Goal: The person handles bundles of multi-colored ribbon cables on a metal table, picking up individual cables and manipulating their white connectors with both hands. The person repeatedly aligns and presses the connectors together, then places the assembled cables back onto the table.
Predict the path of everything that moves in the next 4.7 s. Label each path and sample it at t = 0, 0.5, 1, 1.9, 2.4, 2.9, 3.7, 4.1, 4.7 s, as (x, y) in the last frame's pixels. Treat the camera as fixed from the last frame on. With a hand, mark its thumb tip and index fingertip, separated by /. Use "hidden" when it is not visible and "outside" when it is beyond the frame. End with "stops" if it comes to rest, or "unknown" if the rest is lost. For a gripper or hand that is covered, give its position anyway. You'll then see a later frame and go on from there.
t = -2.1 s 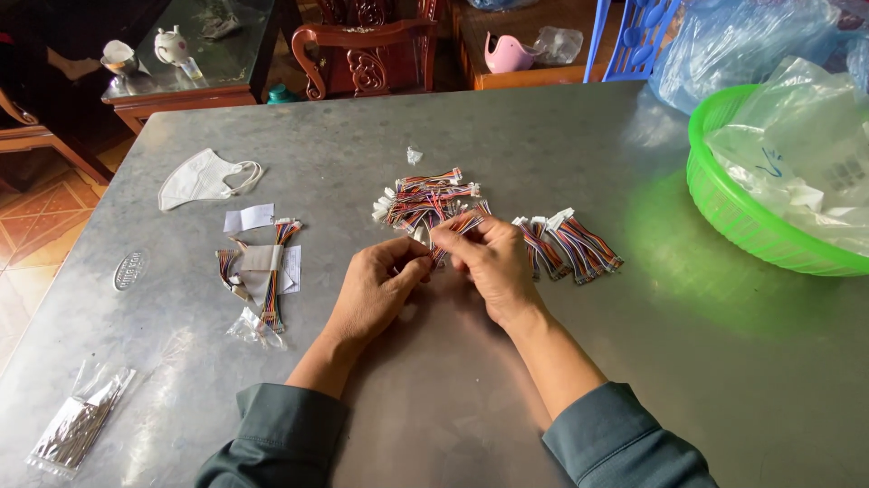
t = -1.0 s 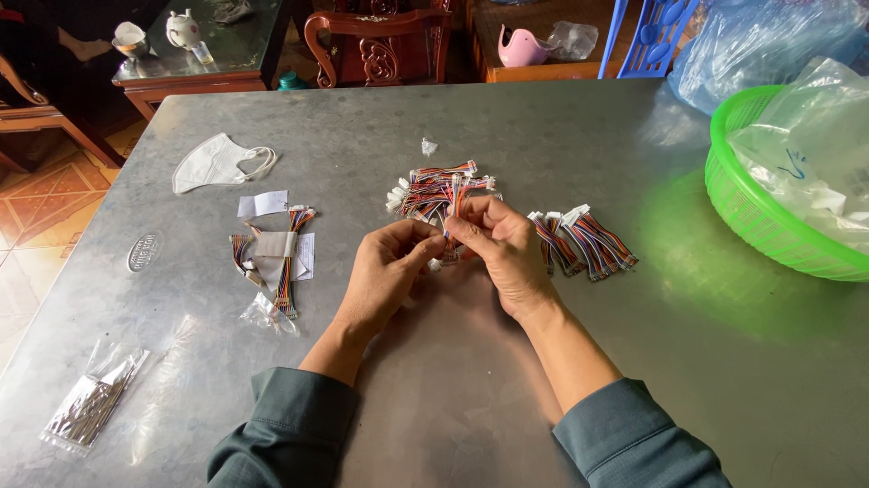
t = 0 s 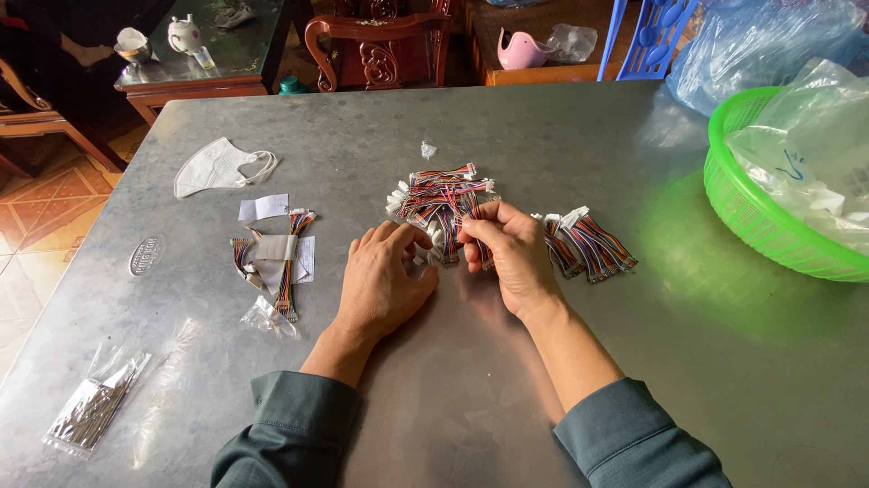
multi-colored ribbon cable: (478, 228) (469, 217) (455, 224) (451, 232) (450, 236) (451, 231) (463, 221) (454, 224) (453, 226)
left hand: (431, 274)/(424, 253) (434, 263)/(423, 259) (422, 228)/(428, 219) (426, 230)/(432, 221) (426, 236)/(433, 221) (435, 233)/(439, 228) (443, 245)/(444, 219) (436, 245)/(439, 220) (438, 232)/(439, 233)
right hand: (462, 223)/(464, 222) (455, 229)/(458, 225) (438, 233)/(445, 228) (440, 243)/(448, 242) (431, 247)/(437, 246) (442, 244)/(446, 239) (450, 245)/(461, 241) (440, 246)/(451, 242) (442, 247)/(451, 240)

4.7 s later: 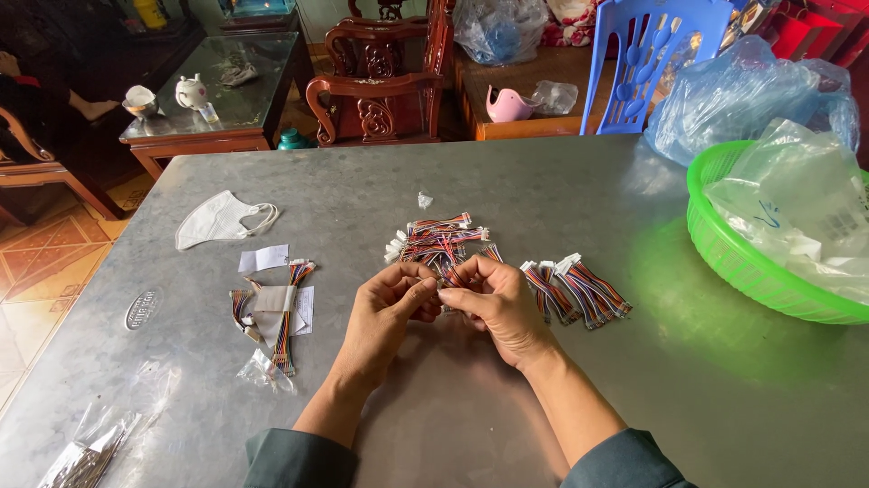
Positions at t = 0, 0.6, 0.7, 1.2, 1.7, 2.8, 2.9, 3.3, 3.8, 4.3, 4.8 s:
left hand: (435, 280)/(436, 281) (439, 296)/(440, 271) (439, 296)/(440, 270) (439, 296)/(440, 272) (438, 281)/(440, 280) (438, 298)/(442, 274) (439, 298)/(441, 274) (441, 283)/(441, 284) (441, 288)/(444, 276) (436, 300)/(440, 272) (435, 300)/(440, 274)

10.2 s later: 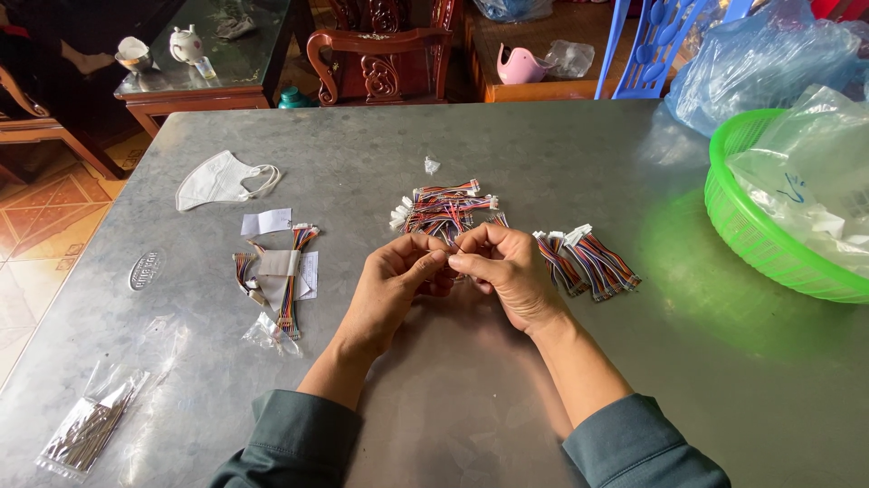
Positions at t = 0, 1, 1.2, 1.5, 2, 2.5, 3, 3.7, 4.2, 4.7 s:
multi-colored ribbon cable: (454, 251) (454, 251) (454, 251) (455, 251) (455, 259) (454, 260) (453, 258) (513, 244) (532, 254) (551, 264)
left hand: (449, 254)/(452, 254) (442, 255)/(452, 244) (441, 254)/(451, 245) (443, 254)/(452, 247) (442, 256)/(453, 246) (443, 257)/(454, 248) (446, 255)/(454, 244) (417, 260)/(422, 244) (438, 263)/(441, 253) (467, 277)/(457, 262)
right hand: (451, 261)/(463, 260) (454, 266)/(467, 264) (454, 266)/(465, 265) (453, 266)/(466, 265) (457, 255)/(466, 252) (458, 266)/(467, 265) (457, 264)/(464, 260) (503, 252)/(510, 246) (495, 250)/(501, 239) (455, 245)/(463, 243)

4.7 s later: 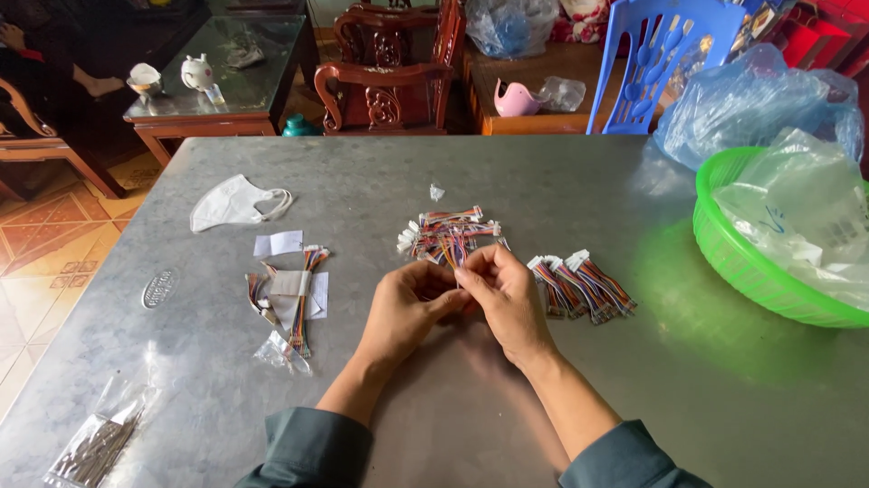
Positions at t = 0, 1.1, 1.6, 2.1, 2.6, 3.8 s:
multi-colored ribbon cable: (456, 258) (467, 262) (461, 254) (459, 257) (463, 257) (487, 249)
left hand: (474, 298)/(463, 283) (454, 288)/(452, 259) (452, 281)/(443, 246) (452, 278)/(440, 241) (460, 286)/(453, 244) (438, 298)/(433, 288)
right hand: (461, 267)/(468, 266) (481, 243)/(484, 228) (447, 263)/(452, 265) (459, 265)/(467, 266) (456, 259)/(463, 262) (471, 265)/(473, 262)

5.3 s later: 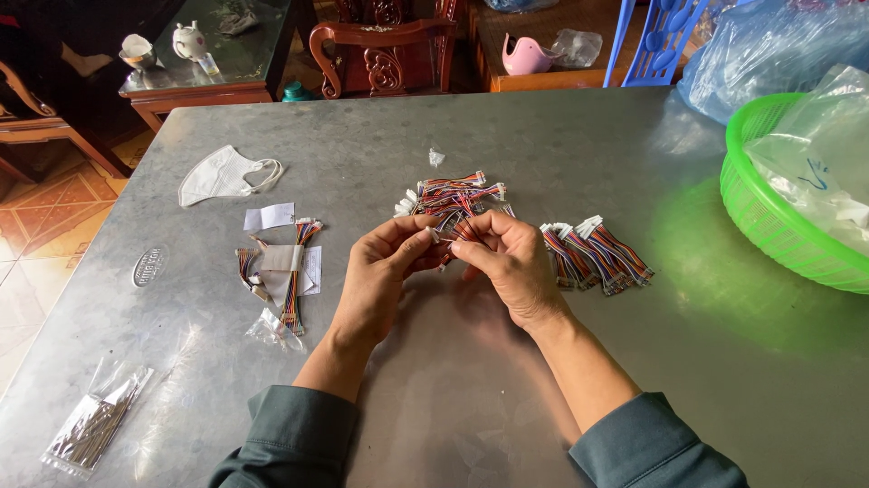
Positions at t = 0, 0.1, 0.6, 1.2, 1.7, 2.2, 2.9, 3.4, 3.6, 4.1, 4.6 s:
small white connector housing: (433, 233) (433, 233) (435, 233) (440, 237) stops
left hand: (433, 231)/(437, 223) (431, 231)/(437, 221) (433, 234)/(438, 225) (434, 236)/(439, 225) (442, 238)/(444, 234) (443, 250)/(446, 225) (440, 249)/(447, 229) (444, 236)/(446, 237) (445, 237)/(445, 239) (444, 239)/(447, 236) (444, 254)/(447, 229)
right hand: (453, 243)/(460, 238) (450, 247)/(457, 242) (450, 249)/(457, 246) (444, 252)/(451, 249) (447, 247)/(456, 244) (456, 251)/(462, 244) (458, 254)/(463, 249) (449, 258)/(454, 251) (454, 248)/(458, 245) (453, 249)/(460, 243) (459, 256)/(470, 252)

